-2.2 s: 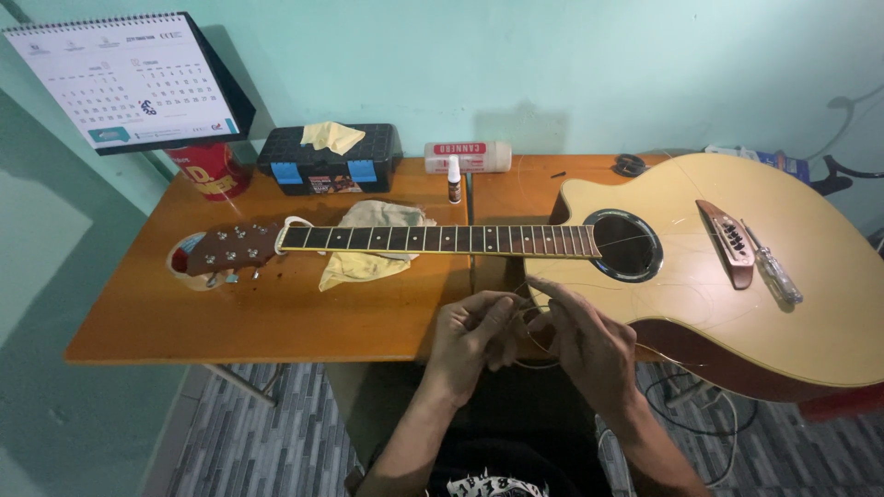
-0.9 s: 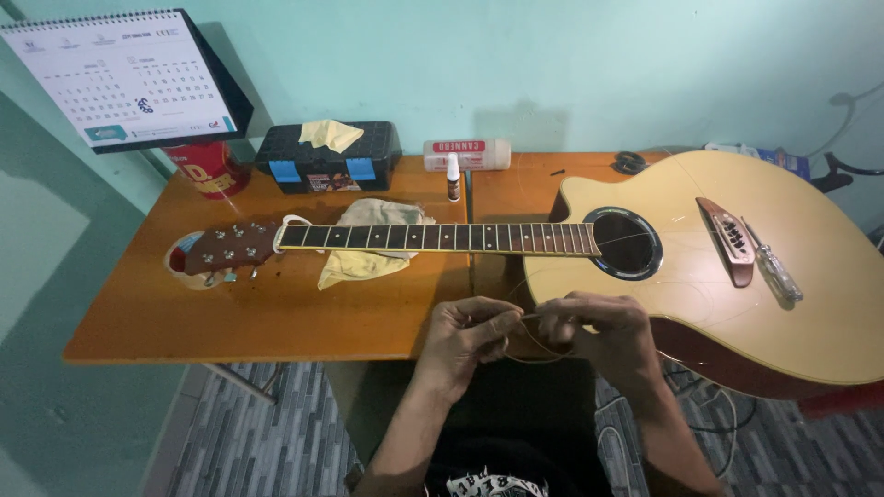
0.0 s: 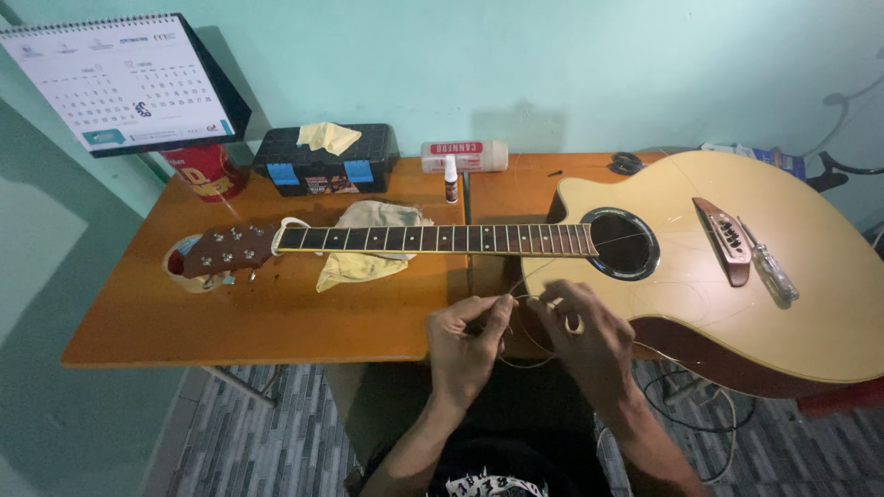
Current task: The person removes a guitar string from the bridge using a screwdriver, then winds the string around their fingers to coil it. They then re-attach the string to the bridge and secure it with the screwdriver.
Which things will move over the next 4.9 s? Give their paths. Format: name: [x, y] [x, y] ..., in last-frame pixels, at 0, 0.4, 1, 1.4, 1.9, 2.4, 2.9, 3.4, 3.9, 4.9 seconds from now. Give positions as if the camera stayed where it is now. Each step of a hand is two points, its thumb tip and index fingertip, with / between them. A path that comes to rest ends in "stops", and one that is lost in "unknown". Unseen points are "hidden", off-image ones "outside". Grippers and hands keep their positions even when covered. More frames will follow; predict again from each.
coiled guitar string: [526, 331] [532, 330] [528, 341] [526, 333] [483, 194] [490, 189] [505, 197] stops
clear-handled screwdriver: [769, 266] [769, 266] [769, 266] [769, 266] [769, 266] [769, 266] [769, 266] [769, 266] [769, 266] [823, 220]
left hand: [510, 300]/[518, 312] [511, 308]/[517, 312] [523, 320]/[520, 314] [516, 309]/[523, 313] [491, 171]/[496, 177] [490, 172]/[488, 168] [491, 173]/[494, 177] [620, 217]/[617, 220] [729, 224]/[734, 228] [719, 225]/[740, 215]
right hand: [539, 306]/[545, 285] [538, 309]/[521, 313] [553, 304]/[535, 302] [553, 315]/[549, 280] [576, 330]/[575, 306] [594, 354]/[585, 343] [591, 374]/[584, 356] [679, 357]/[672, 351] [779, 268]/[801, 257] [834, 207]/[854, 200]

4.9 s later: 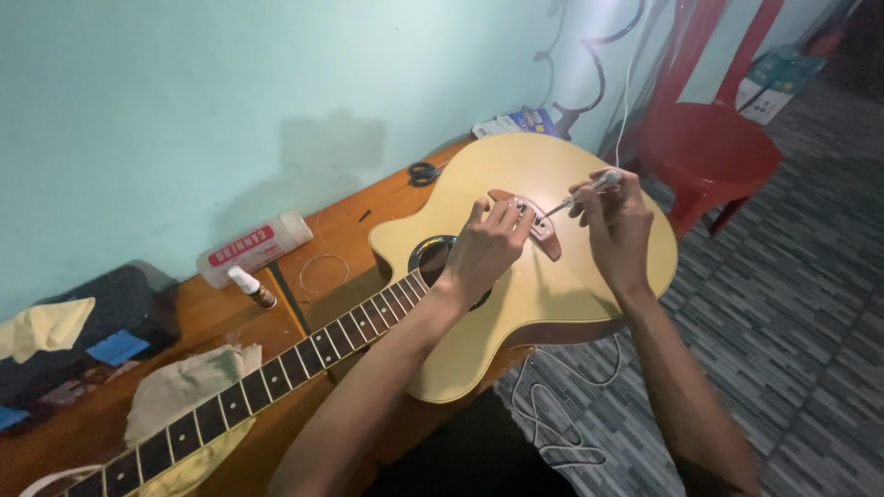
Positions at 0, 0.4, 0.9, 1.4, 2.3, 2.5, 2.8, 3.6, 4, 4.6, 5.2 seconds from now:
clear-handled screwdriver: [583, 193] [574, 193] [551, 192] [536, 194] [504, 220] [491, 236] [498, 241] [542, 206] [542, 213] [547, 212] [551, 207]
loose guitar string: hidden hidden [504, 242] [500, 242] [489, 247] [474, 252] [470, 257] [472, 250] [473, 247] [474, 247] [482, 236]
left hand: [516, 225]/[527, 210] [520, 223]/[522, 225] [479, 264]/[490, 259] [473, 259]/[485, 260] [467, 259]/[481, 264] [448, 264]/[471, 263] [441, 264]/[469, 259] [451, 259]/[466, 255] [458, 255]/[469, 254] [459, 254]/[471, 252] [469, 238]/[480, 239]
right hand: [586, 187]/[595, 174] [575, 191]/[580, 178] [542, 193]/[549, 180] [533, 200]/[532, 188] [495, 226]/[489, 210] [499, 246]/[487, 235] [496, 253]/[475, 234] [543, 218]/[542, 204] [551, 222]/[540, 225] [551, 217]/[546, 211] [539, 215]/[537, 216]

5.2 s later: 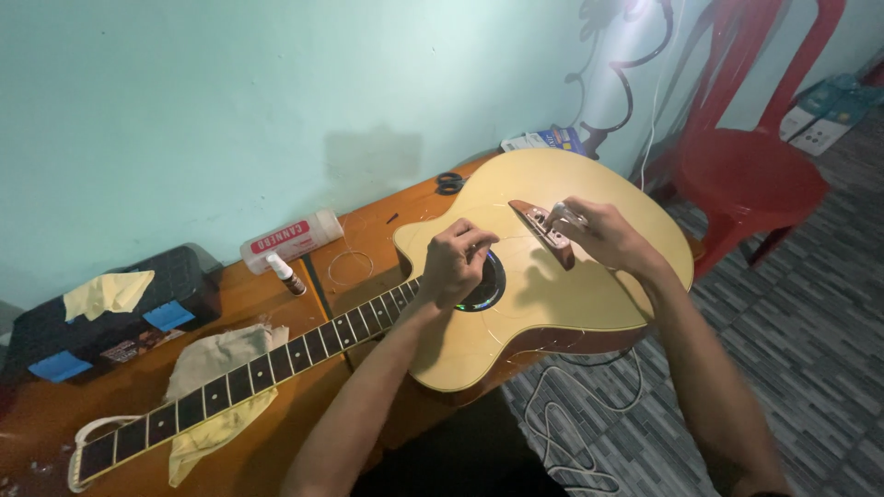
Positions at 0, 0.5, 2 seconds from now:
clear-handled screwdriver: [569, 217] [567, 182] [309, 253]
loose guitar string: [500, 239] [511, 234] [312, 318]
black bridge pin: [548, 228] [544, 194] [304, 280]
left hand: [488, 240]/[498, 242] [506, 236]/[512, 236] [311, 324]/[322, 334]
right hand: [556, 223]/[555, 223] [555, 188]/[570, 200] [310, 268]/[327, 275]

